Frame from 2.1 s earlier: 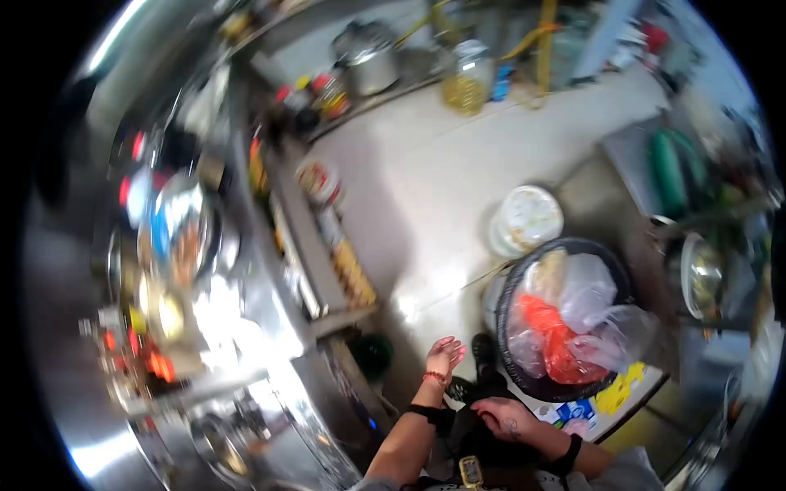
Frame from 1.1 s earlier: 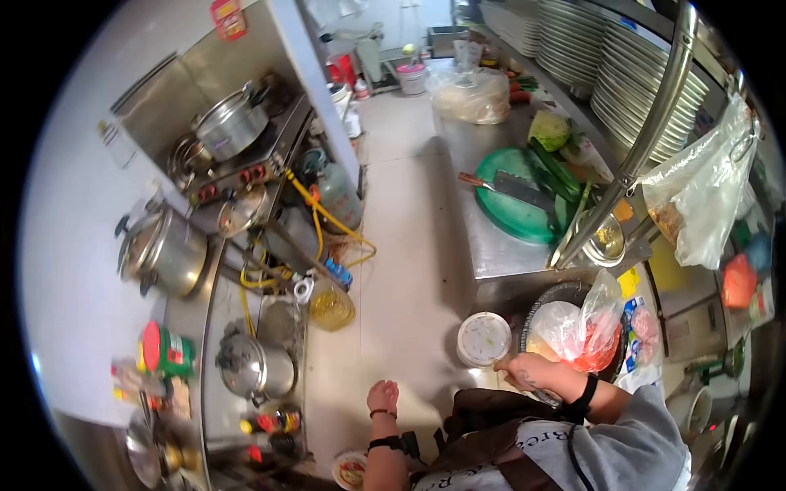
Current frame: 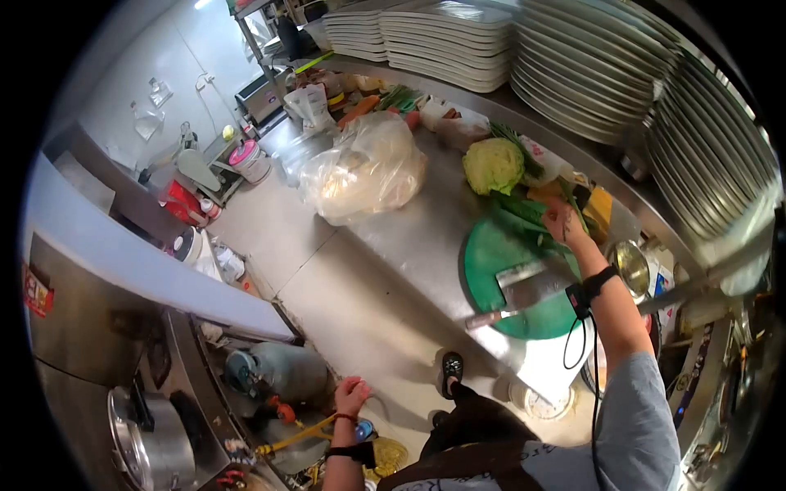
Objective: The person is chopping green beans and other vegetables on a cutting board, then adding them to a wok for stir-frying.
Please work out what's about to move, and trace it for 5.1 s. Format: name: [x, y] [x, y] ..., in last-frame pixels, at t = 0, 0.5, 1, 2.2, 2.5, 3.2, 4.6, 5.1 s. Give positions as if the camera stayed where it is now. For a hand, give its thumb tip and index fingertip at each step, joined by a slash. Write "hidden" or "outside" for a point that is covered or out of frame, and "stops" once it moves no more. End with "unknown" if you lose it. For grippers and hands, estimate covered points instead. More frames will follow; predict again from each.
bunch of long green beans: [522, 150] [504, 142] [483, 134] [518, 276] [514, 222] [513, 192] [522, 260] [526, 262]
cleaver with wooden handle: [526, 292] [526, 292] [526, 292] [526, 292] [526, 292] [536, 296] [560, 352] [553, 365]
left hand: [360, 387]/[357, 382] [367, 403]/[365, 401] [427, 245]/[412, 213] [517, 305]/[532, 291] [498, 239]/[503, 233] [489, 211]/[507, 199] [537, 302]/[540, 302] [545, 304]/[546, 303]
right hand: [545, 215]/[544, 200] [535, 175]/[535, 168] [501, 162]/[501, 159] [569, 330]/[570, 333] [638, 386]/[640, 388] [506, 321]/[508, 327] [539, 386]/[544, 390] [529, 400]/[533, 405]

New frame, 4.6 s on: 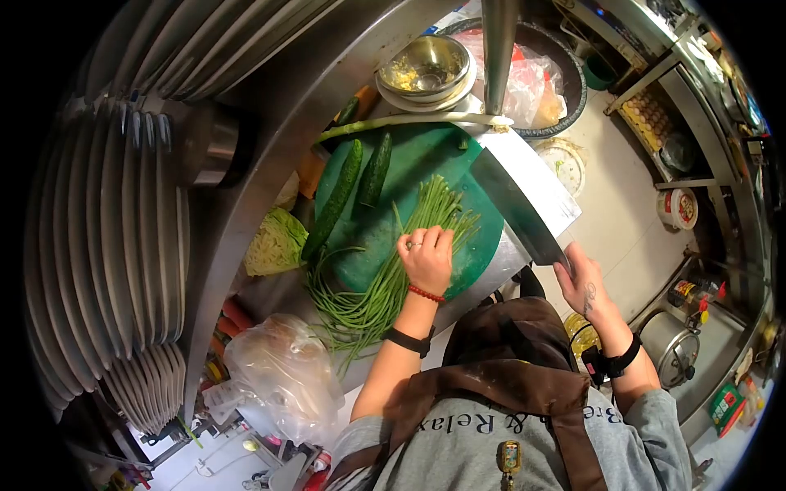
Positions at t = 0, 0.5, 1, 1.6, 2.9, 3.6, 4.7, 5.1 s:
cleaver with wooden handle: [523, 215] [538, 231] [534, 239] [534, 244] [537, 254] [512, 263] [519, 229] [519, 228]
left hand: [449, 238]/[449, 235] [453, 224]/[453, 225] [468, 223]/[463, 219] [472, 240]/[469, 233] [460, 244]/[463, 242] [463, 252]/[463, 246] [430, 230]/[422, 219] [426, 234]/[420, 229]
right hand: [560, 266]/[568, 263] [574, 286]/[582, 285] [570, 292]/[578, 291] [571, 300]/[579, 298] [574, 311]/[581, 309] [557, 320]/[560, 315] [559, 279]/[567, 276] [561, 281]/[568, 278]

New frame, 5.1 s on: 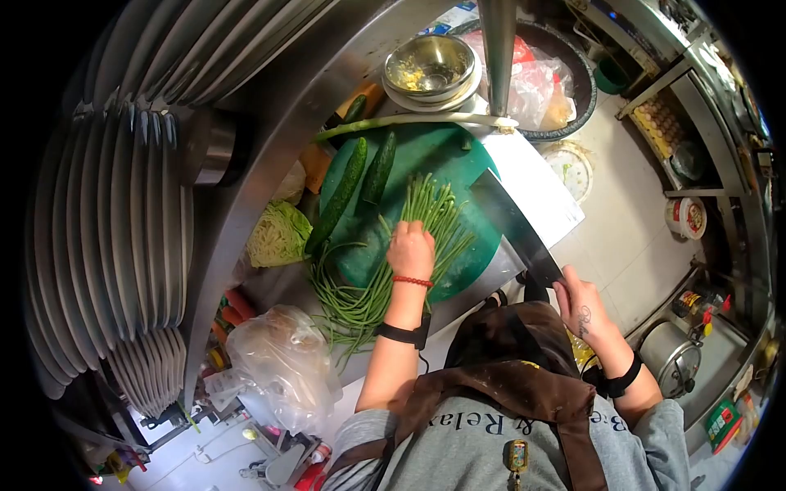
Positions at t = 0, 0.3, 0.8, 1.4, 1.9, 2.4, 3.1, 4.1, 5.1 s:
cleaver with wooden handle: [518, 231] [520, 234] [520, 238] [519, 244] [533, 242] [519, 248] [518, 226] [525, 255] [508, 219]
left hand: [426, 233]/[420, 227] [423, 232]/[417, 231] [417, 227]/[412, 222] [416, 213]/[411, 211] [469, 227]/[469, 223] [467, 231]/[467, 226] [429, 231]/[434, 223] [459, 225]/[455, 223] [450, 220]/[449, 211]
right hand: [558, 286]/[565, 283] [559, 289]/[566, 285] [558, 293]/[563, 289] [558, 299]/[564, 295] [567, 299]/[575, 298] [556, 301]/[562, 297] [559, 279]/[565, 275] [563, 306]/[570, 301] [558, 268]/[563, 262]

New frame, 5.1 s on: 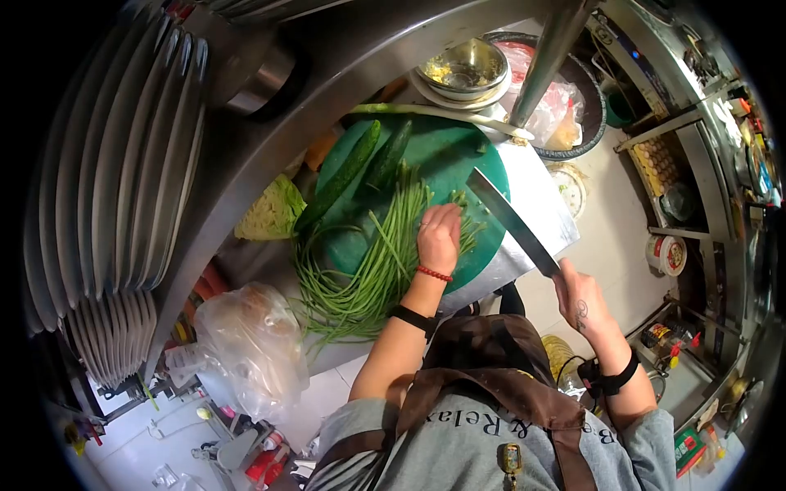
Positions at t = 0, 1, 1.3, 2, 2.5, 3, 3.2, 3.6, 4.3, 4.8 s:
bunch of long green beans: [379, 261] [374, 266] [373, 266] [374, 265] [376, 266] [365, 263] [360, 266] stops
cleaver with wooden handle: [517, 226] [496, 245] [504, 245] [502, 242] [502, 238] stops
left hand: [456, 219]/[457, 210] [413, 223]/[412, 216] [414, 227]/[409, 221] [418, 201]/[410, 194] [469, 279]/[452, 244] [374, 296]/[382, 264] [379, 295]/[375, 258] [395, 237]/[396, 218] [302, 305]/[300, 295] [340, 233]/[341, 215]
right hand: [558, 280]/[564, 275] [541, 293]/[547, 287] [544, 292]/[549, 286] [542, 291]/[548, 284] [542, 288]/[546, 280] [541, 288]/[544, 283] [540, 290]/[543, 285] [539, 291]/[542, 284] [538, 286]/[540, 279] [538, 286]/[537, 275]

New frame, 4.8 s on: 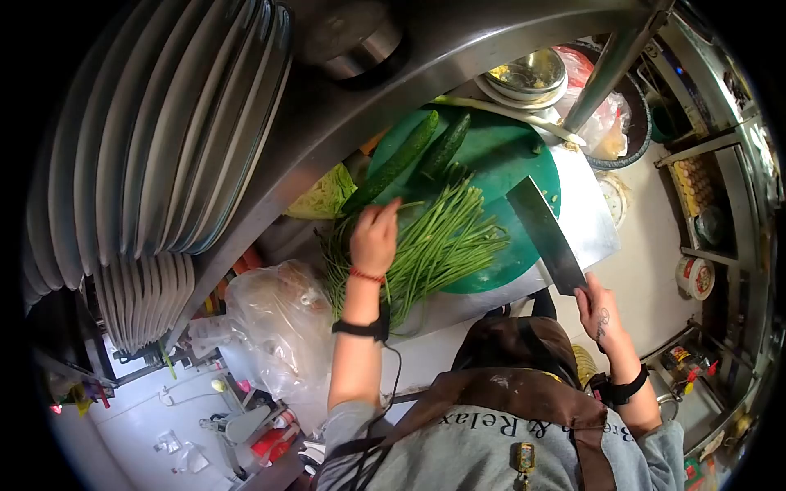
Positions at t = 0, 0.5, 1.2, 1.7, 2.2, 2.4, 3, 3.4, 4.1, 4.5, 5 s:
cleaver with wooden handle: [548, 238] [548, 237] [544, 237] [547, 233] [551, 235] [547, 231] [516, 226] [506, 223] [591, 240] [592, 229] [619, 223]
small pile of green bean tips: [544, 204] [544, 204] [544, 204] [544, 204] [544, 204] [544, 204] [544, 204] [544, 204] [528, 202] [537, 195] [537, 195]
left hand: [393, 218]/[396, 200] [459, 214]/[458, 209] [475, 211]/[469, 204] [451, 195]/[450, 193] [461, 199]/[457, 194] [468, 210]/[463, 203] [470, 212]/[468, 209] [470, 219]/[470, 214] [506, 190]/[509, 177] [553, 176]/[574, 161] [509, 178]/[500, 166]
right hand: [581, 292]/[581, 280] [580, 292]/[581, 279] [578, 290]/[581, 282] [579, 288]/[581, 282] [584, 291]/[587, 288] [582, 286]/[586, 283] [559, 278]/[563, 269] [559, 268]/[558, 259] [603, 282]/[600, 297] [614, 269]/[617, 284] [641, 258]/[643, 265]

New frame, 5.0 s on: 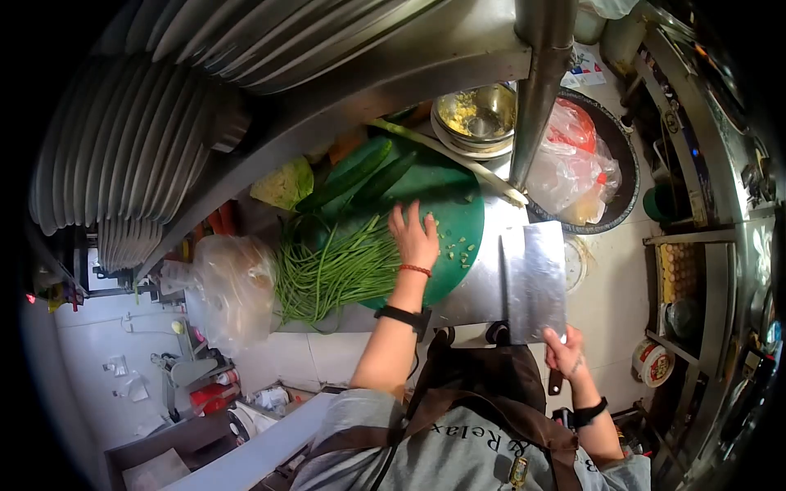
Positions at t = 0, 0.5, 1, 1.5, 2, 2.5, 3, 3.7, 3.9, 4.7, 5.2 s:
bunch of long green beans: [341, 264] [341, 264] [341, 264] [341, 264] [341, 264] [315, 270] [330, 258] [321, 261] [323, 264] [309, 273] [310, 270]
cleaver with wooden handle: [536, 288] [490, 268] [613, 247] [618, 262] [633, 284] [437, 243] [433, 236] [424, 228] [390, 246] [372, 241] [361, 249]
left hand: [428, 218]/[422, 206] [448, 234]/[434, 216] [607, 206]/[615, 185] [474, 202]/[473, 187] [426, 203]/[414, 187] [366, 284]/[351, 242] [389, 268]/[379, 227] [376, 281]/[355, 227] [366, 279]/[350, 242] [351, 283]/[339, 252] [362, 281]/[342, 241]
right hand: [548, 330]/[550, 338] [501, 307]/[503, 307] [601, 296]/[604, 305] [618, 299]/[618, 306] [621, 319]/[620, 326] [463, 297]/[467, 296] [445, 299]/[452, 299] [449, 278]/[454, 252] [412, 303]/[416, 283] [394, 290]/[399, 275] [380, 296]/[384, 279]

